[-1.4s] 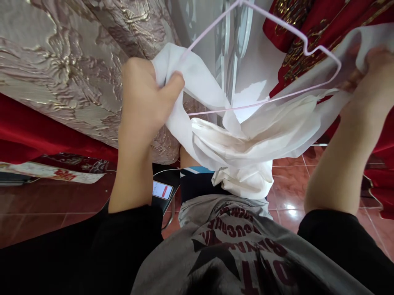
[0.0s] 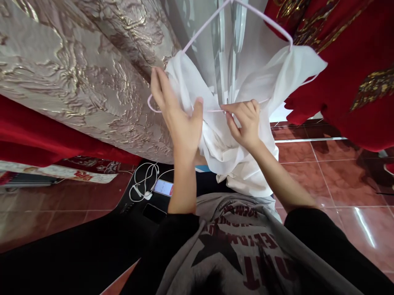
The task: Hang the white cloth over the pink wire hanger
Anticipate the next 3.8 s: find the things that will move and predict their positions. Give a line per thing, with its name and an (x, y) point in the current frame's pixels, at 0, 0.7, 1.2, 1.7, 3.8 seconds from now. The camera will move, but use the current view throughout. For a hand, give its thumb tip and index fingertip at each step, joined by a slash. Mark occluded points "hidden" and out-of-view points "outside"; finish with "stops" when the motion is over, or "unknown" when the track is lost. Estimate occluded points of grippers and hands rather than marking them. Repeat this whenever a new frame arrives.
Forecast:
white cloth: (237, 143) (233, 143) (235, 147) (240, 143) (227, 147)
pink wire hanger: (234, 61) (234, 60) (228, 58) (231, 58) (245, 53)
left hand: (204, 99)/(179, 73) (151, 80)/(150, 71) (169, 113)/(185, 114) (172, 107)/(192, 118) (163, 121)/(168, 127)
right hand: (228, 114)/(219, 108) (230, 113)/(222, 112) (231, 115)/(221, 114) (270, 100)/(275, 89) (244, 104)/(241, 110)

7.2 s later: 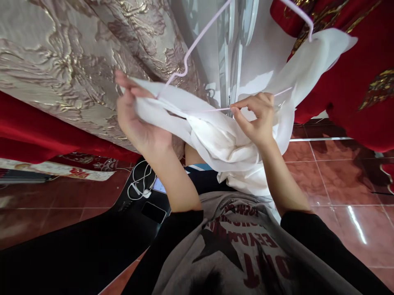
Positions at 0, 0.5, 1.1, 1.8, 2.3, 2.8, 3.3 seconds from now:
white cloth: (237, 147) (242, 147) (248, 144) (253, 139) (250, 146) (240, 145) (230, 146)
pink wire hanger: (246, 51) (238, 52) (243, 54) (250, 51) (258, 50) (250, 50) (258, 49)
left hand: (126, 86)/(121, 73) (183, 109)/(200, 112) (181, 110)/(201, 115) (177, 107)/(201, 116) (189, 106)/(206, 115) (191, 105)/(206, 111) (165, 111)/(169, 118)
right hand: (233, 107)/(233, 111) (245, 107)/(238, 103) (290, 97)/(284, 107) unknown

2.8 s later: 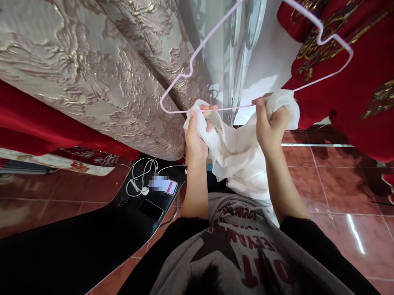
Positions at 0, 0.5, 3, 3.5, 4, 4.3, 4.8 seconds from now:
white cloth: (240, 147) (231, 148) (252, 141) (256, 141) (255, 140) (248, 139) (245, 140)
pink wire hanger: (255, 53) (263, 53) (261, 42) (264, 44) (268, 39) (268, 44) (260, 44)
left hand: (193, 106)/(208, 112) (167, 110)/(171, 117) (186, 79)/(185, 89) (194, 79)/(190, 90) (198, 76)/(193, 88) (195, 79)/(191, 84) (197, 77)/(195, 83)

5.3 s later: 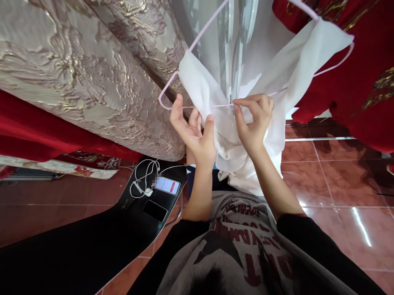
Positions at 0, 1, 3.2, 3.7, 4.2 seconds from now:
white cloth: (237, 143) (241, 145) (249, 140) (256, 139) (243, 147)
pink wire hanger: (249, 48) (251, 47) (247, 48) (254, 46) (262, 43)
left hand: (213, 116)/(183, 100) (199, 102)/(198, 89) (189, 108)/(196, 106) (188, 106)/(189, 104) (204, 108)/(209, 106)
right hand: (236, 107)/(233, 103) (238, 109)/(236, 107) (305, 86)/(309, 101) unknown

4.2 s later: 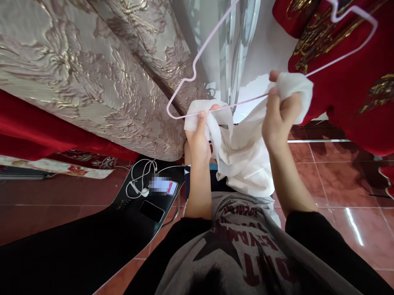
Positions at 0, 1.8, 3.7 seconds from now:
white cloth: (243, 147) (231, 148) (235, 146)
pink wire hanger: (265, 45) (263, 51) (258, 53)
right hand: (275, 85)/(265, 80) (252, 98)/(247, 108) (249, 102)/(243, 109)

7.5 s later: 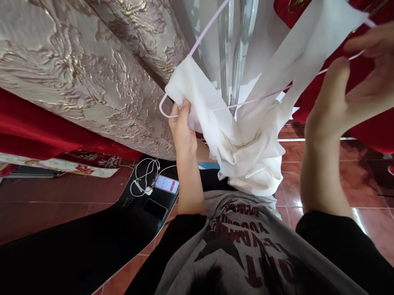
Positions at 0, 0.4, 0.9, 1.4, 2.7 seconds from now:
white cloth: (246, 135) (242, 139) (240, 144) (239, 140) (249, 138)
pink wire hanger: (255, 45) (257, 44) (252, 49) (250, 43) (239, 48)
left hand: (186, 99)/(186, 96) (190, 104)/(194, 98) (213, 115)/(202, 115) (194, 101)/(194, 106) (169, 105)/(197, 115)
right hand: (377, 41)/(343, 52) (231, 108)/(230, 106) (227, 111)/(226, 109) (228, 110)/(226, 112) (272, 88)/(294, 63)

